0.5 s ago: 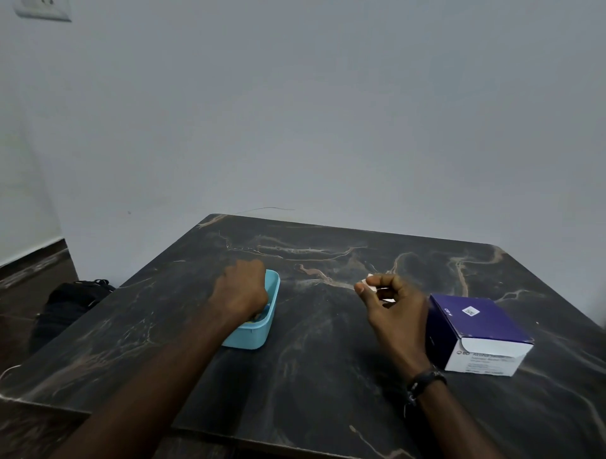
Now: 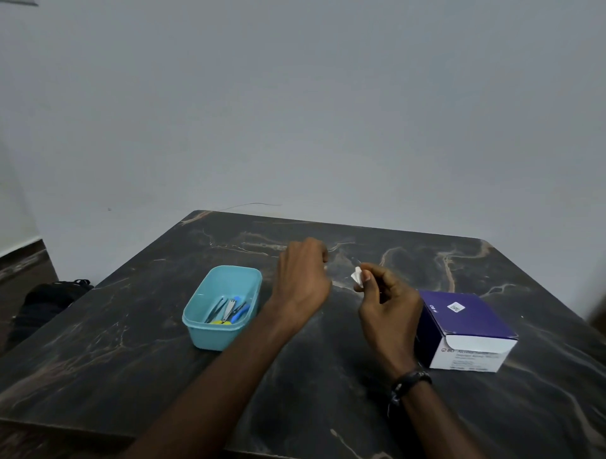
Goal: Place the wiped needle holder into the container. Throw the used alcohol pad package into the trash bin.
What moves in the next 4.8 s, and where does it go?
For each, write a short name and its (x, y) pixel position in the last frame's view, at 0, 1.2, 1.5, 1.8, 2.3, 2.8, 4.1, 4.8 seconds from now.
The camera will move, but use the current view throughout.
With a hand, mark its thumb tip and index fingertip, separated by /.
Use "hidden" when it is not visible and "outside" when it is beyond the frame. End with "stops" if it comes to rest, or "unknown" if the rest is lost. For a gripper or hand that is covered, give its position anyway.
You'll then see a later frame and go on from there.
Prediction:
white printed alcohol pad package: hidden (335, 273) (332, 282) (329, 285) (324, 284) (337, 288) (346, 293) (345, 292)
small white alcohol pad: (357, 275) (363, 270) (360, 277) (351, 289) (345, 292) (349, 292) hidden hidden
left hand: (316, 269)/(324, 261) (344, 270)/(352, 273) (353, 277)/(355, 292) (349, 282)/(353, 292) (338, 286)/(342, 296) (342, 305)/(330, 262) (341, 299)/(344, 289) (335, 288)/(344, 281)
right hand: (367, 274)/(362, 264) (367, 274)/(368, 268) (366, 275)/(361, 271) (355, 281)/(349, 277) (350, 283)/(356, 274) (351, 289)/(351, 282) (351, 295)/(350, 286) (357, 283)/(347, 284)

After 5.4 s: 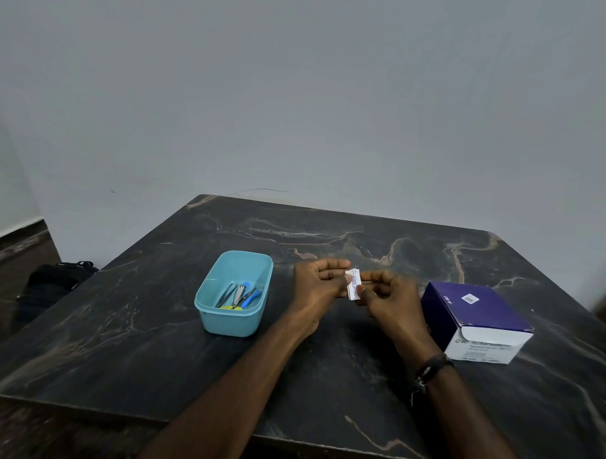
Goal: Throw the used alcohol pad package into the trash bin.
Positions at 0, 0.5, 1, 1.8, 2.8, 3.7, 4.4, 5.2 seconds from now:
white printed alcohol pad package: (353, 283) (359, 281) (358, 288) (360, 285) (358, 272) (419, 269) outside outside
left hand: (350, 279)/(348, 266) (355, 289)/(357, 280) (351, 286)/(357, 280) (355, 285)/(356, 278) (348, 274)/(351, 270) (405, 271)/(412, 268) outside outside
right hand: (358, 287)/(355, 275) (362, 286)/(362, 277) (362, 288)/(360, 279) (361, 286)/(360, 278) (362, 275)/(360, 269) (429, 280)/(430, 274) outside outside

